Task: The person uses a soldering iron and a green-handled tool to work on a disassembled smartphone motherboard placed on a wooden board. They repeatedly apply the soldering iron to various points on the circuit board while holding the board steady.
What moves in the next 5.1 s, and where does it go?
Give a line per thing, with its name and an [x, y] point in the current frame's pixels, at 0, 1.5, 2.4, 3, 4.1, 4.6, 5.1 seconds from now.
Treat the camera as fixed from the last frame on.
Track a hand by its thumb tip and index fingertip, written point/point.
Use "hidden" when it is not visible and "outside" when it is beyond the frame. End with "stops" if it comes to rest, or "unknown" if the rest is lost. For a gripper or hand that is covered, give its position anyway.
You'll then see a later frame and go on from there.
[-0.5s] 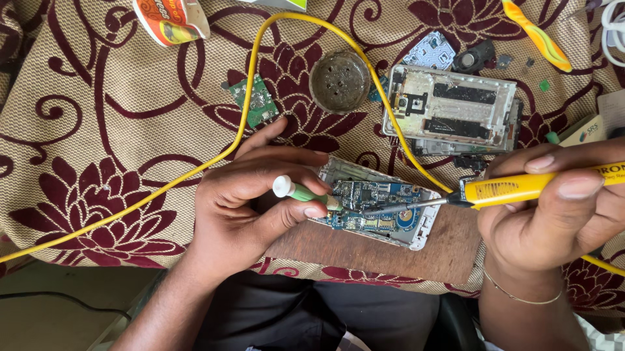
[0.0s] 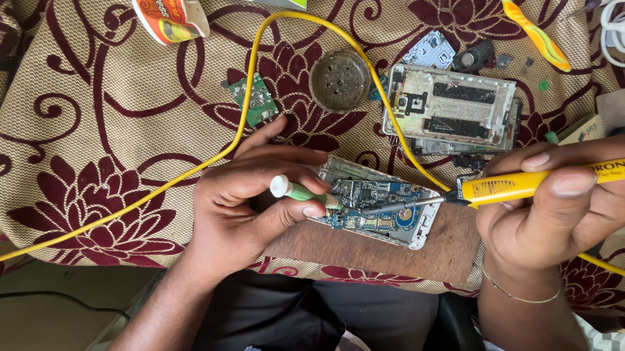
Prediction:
yellow soldering iron: [500, 188] [499, 184] [498, 184] [500, 185] [500, 185] [578, 112] [574, 134]
green-handled screwdriver: [305, 194] [307, 195] [304, 195] [305, 195] [304, 193] [257, 166] [260, 234]
left hand: [317, 210]/[317, 201] [318, 214]/[314, 207] [318, 212]/[314, 205] [319, 213]/[316, 205] [318, 212]/[315, 201] [271, 174]/[268, 155] [259, 237]/[263, 222]
right hand: [578, 179]/[550, 170] [574, 176]/[550, 168] [575, 175]/[550, 167] [579, 176]/[550, 170] [581, 177]/[553, 169] outside/[580, 121] outside/[590, 129]

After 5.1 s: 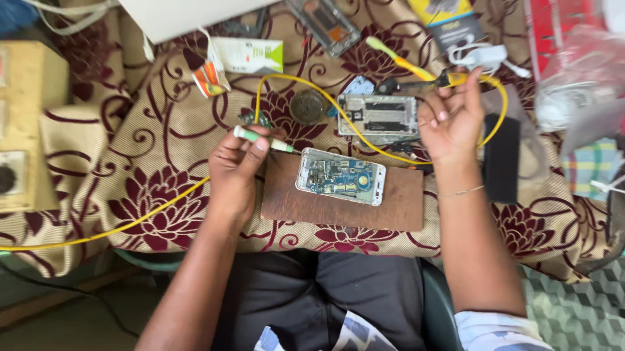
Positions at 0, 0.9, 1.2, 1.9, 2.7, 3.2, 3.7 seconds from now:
yellow soldering iron: [455, 79] [418, 131] [421, 129] [421, 119] [433, 90] [429, 86] [422, 78]
green-handled screwdriver: [266, 140] [269, 154] [267, 147] [223, 131] [224, 104] [222, 101] [235, 106]
left hand: [266, 141]/[267, 134] [275, 153]/[277, 150] [268, 142]/[272, 141] [205, 127]/[217, 121] [203, 96]/[214, 88] [202, 97]/[212, 84] [215, 101]/[226, 88]
right hand: [485, 71]/[461, 73] [443, 127]/[424, 129] [446, 125]/[427, 126] [450, 116]/[431, 117] [449, 81]/[431, 83] [448, 79]/[432, 87] [449, 77]/[435, 79]

